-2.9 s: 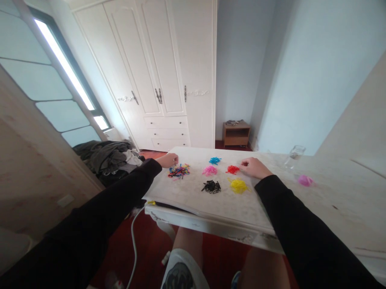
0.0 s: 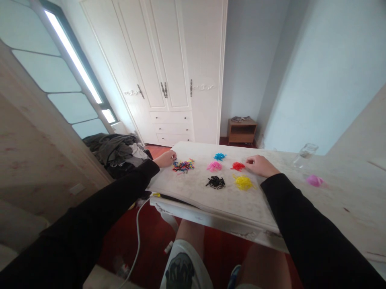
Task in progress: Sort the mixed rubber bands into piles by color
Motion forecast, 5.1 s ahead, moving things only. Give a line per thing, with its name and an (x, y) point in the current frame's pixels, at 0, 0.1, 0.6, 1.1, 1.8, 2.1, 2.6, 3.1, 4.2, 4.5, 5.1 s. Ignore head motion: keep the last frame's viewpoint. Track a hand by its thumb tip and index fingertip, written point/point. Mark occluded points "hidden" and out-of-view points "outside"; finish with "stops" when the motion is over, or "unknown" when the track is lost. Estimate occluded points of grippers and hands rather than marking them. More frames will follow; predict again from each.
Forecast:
left hand: (174, 159)/(174, 160) (173, 158)/(173, 158) (212, 151)/(211, 153) (230, 157)/(231, 158) (228, 154)/(233, 152) (230, 153)/(230, 152) (225, 151)/(226, 153) (233, 158)/(232, 157) (232, 159)/(233, 157) (232, 159)/(232, 159) (232, 156)/(231, 158)
right hand: (244, 165)/(246, 168) (244, 165)/(247, 168) (238, 160)/(240, 164) (231, 159)/(233, 162) (239, 156)/(239, 160) (239, 157)/(239, 161) (238, 158)/(239, 162) (236, 158)/(236, 163) (237, 158)/(237, 164) stops

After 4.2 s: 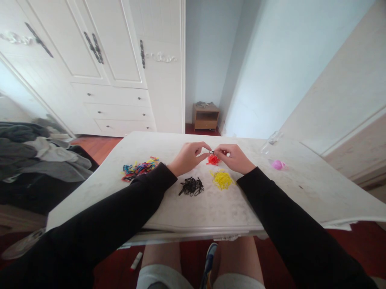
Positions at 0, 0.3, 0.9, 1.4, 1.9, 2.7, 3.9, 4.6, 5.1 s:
black rubber band: (212, 152) (212, 153) (212, 149) (212, 147) (212, 147) (220, 142) hidden hidden hidden
right hand: (215, 152)/(215, 159) (215, 153)/(215, 159) (216, 149)/(214, 155) (220, 147)/(219, 153) (216, 147)/(216, 153) (232, 136)/(231, 142) (209, 155)/(210, 156) (212, 151)/(213, 153) (213, 148)/(216, 152)

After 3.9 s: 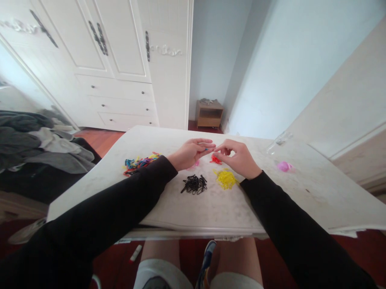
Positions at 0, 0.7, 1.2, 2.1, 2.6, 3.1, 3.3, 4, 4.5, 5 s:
blue rubber band: (208, 149) (215, 148) (216, 147) (219, 145) (218, 147) (221, 143) (220, 145) (198, 140) hidden hidden
left hand: (206, 149)/(211, 143) (208, 150)/(213, 149) (214, 149)/(212, 151) (212, 147)/(211, 152) (216, 150)/(214, 155) (205, 175)/(203, 181) (208, 168)/(205, 172) (195, 142)/(194, 143) (205, 126)/(209, 138) (222, 138)/(226, 142)
right hand: (213, 153)/(214, 154) (217, 149)/(218, 151) (218, 146)/(221, 150) (226, 142)/(230, 149) (221, 145)/(226, 150) (225, 142)/(228, 148) (223, 144)/(227, 149) (220, 146)/(221, 149) (219, 150)/(219, 153) (210, 161)/(211, 164)

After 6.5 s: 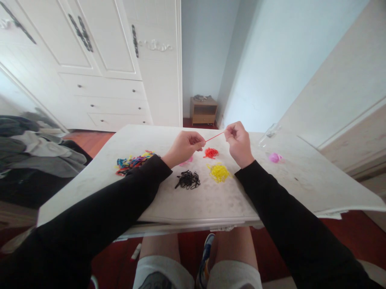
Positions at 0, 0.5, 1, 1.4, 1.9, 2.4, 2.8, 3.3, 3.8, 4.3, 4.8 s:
red rubber band: (215, 136) (220, 136) (217, 148) hidden hidden hidden hidden hidden hidden hidden hidden
left hand: (205, 144)/(204, 146) (203, 141)/(201, 144) (198, 139)/(196, 140) (180, 134)/(177, 139) (152, 153)/(154, 150) (152, 150)/(158, 148) (153, 153)/(157, 149) (154, 157)/(157, 150) (153, 156)/(157, 149) (153, 155)/(155, 151) (183, 139)/(182, 135)
right hand: (226, 130)/(228, 133) (225, 136)/(227, 138) (218, 149)/(219, 150) (221, 146)/(221, 149) (221, 146)/(222, 149) (220, 146)/(221, 150) (220, 147)/(222, 150) (219, 147)/(221, 151) (219, 148)/(220, 152) (218, 149)/(220, 152) (215, 147)/(218, 152)

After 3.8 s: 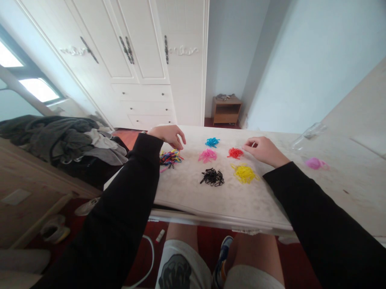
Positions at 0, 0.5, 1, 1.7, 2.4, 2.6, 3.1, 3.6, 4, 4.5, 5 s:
blue rubber band: hidden hidden hidden (231, 147) (234, 145) (233, 144) (233, 138) (211, 138) hidden hidden hidden
left hand: (181, 152)/(185, 146) (181, 151)/(182, 147) (209, 138)/(208, 133) (230, 142)/(228, 139) (235, 145)/(230, 147) (237, 147)/(230, 149) (227, 140)/(224, 142) (210, 137)/(209, 139) (217, 119)/(220, 129) (238, 134)/(240, 139) (233, 145)/(230, 149)
right hand: (244, 148)/(246, 152) (244, 149)/(246, 153) (241, 147)/(244, 152) (234, 148)/(235, 153) (236, 146)/(237, 151) (235, 146)/(236, 150) (243, 138)/(242, 142) (241, 142)/(241, 146) (236, 145)/(237, 149) (227, 154)/(229, 159) (234, 146)/(236, 149)

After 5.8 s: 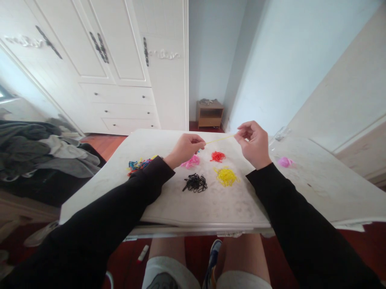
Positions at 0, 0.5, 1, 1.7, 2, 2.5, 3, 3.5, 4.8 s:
yellow rubber band: (218, 140) (220, 149) (227, 167) hidden hidden hidden hidden hidden hidden
left hand: (204, 145)/(205, 148) (211, 149)/(210, 153) (209, 149)/(211, 150) (208, 152)/(211, 153) (208, 153)/(212, 153) (208, 154)/(212, 155) (210, 146)/(213, 152) (211, 133)/(217, 145) (213, 153)/(211, 154)
right hand: (235, 135)/(238, 131) (218, 149)/(224, 144) (227, 168)/(226, 164) (227, 166)/(224, 169) (223, 167)/(220, 167) (222, 165)/(219, 167) (219, 169)/(216, 170) (211, 157)/(211, 157) (216, 150)/(217, 150)

